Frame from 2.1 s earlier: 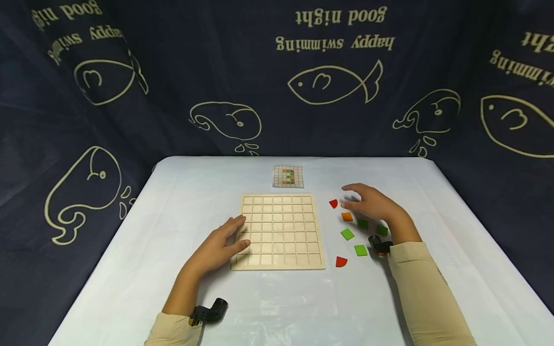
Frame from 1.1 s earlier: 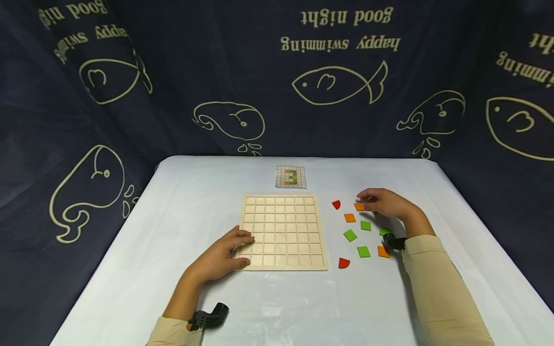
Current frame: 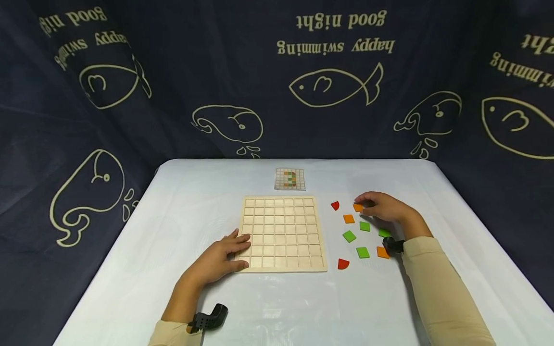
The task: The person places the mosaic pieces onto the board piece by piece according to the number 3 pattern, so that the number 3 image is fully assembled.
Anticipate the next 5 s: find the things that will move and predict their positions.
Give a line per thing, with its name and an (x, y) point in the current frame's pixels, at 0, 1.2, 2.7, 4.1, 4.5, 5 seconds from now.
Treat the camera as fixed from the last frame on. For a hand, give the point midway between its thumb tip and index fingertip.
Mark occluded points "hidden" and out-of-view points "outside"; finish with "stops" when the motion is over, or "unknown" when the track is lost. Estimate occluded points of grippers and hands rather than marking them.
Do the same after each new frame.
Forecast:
orange square tile: (358, 208) (358, 207) (357, 209) (350, 201) (328, 199) (294, 202)
right hand: (360, 208) (359, 210) (357, 211) (352, 202) (330, 200) (296, 201)

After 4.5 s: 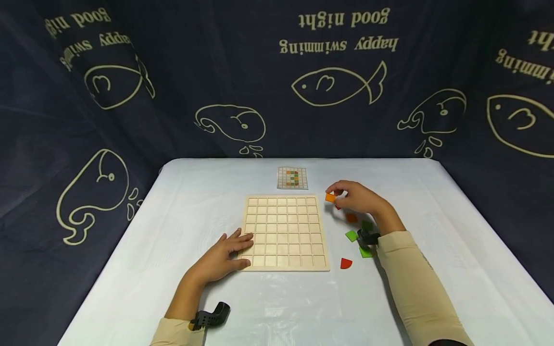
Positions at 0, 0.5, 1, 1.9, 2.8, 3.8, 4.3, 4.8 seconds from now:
orange square tile: (331, 198) (297, 201) (277, 203) (271, 209) stops
right hand: (333, 199) (298, 200) (278, 203) (272, 209) (271, 207) (328, 194) (374, 196) (377, 206)

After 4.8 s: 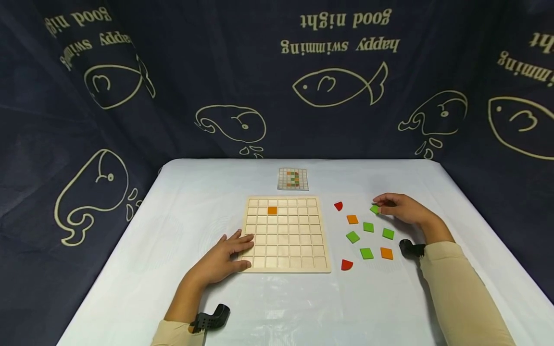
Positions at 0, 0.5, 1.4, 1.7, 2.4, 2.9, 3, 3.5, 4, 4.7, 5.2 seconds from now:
green square tile: (376, 209) (375, 209) (376, 209) (375, 209) (375, 208) (375, 205) (374, 203) (359, 197) (337, 194) (304, 197) (287, 204)
right hand: (378, 207) (377, 210) (377, 210) (376, 211) (376, 210) (375, 206) (375, 205) (361, 198) (337, 195) (305, 197) (286, 203)

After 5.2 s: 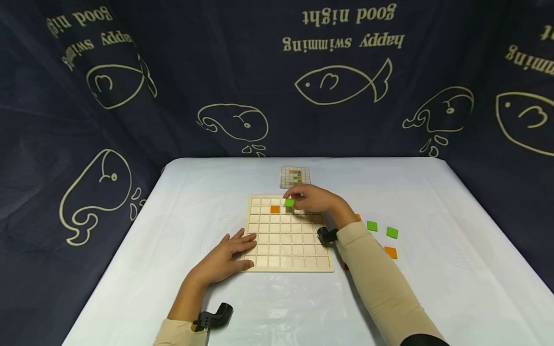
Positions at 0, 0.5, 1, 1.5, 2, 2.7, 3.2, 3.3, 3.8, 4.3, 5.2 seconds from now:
right hand: (289, 202) (284, 208) (284, 211) (284, 211) (285, 209) (317, 195) (342, 199) (344, 202) (343, 206) stops

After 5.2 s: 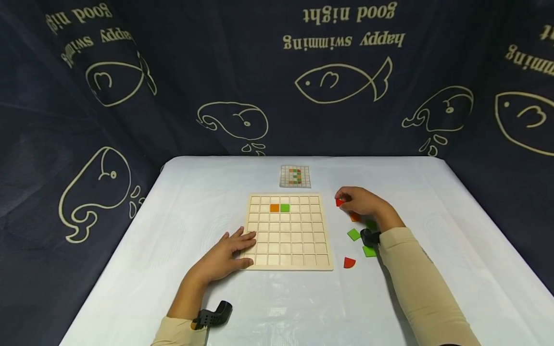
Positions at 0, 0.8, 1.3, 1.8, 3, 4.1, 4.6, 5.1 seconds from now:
red quarter-circle tile: (340, 202) (340, 201) (339, 202) (338, 201) (315, 192) (296, 203) stops
right hand: (340, 205) (339, 206) (339, 205) (339, 203) (313, 195) (293, 208) stops

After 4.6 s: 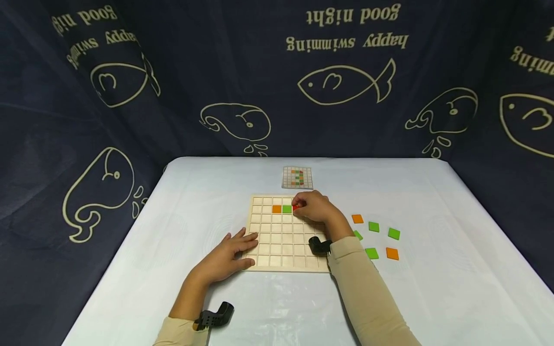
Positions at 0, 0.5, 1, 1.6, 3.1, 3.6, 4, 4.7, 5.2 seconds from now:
right hand: (293, 211) (294, 211) (296, 209) (299, 206) (350, 202) (373, 216) (376, 224) stops

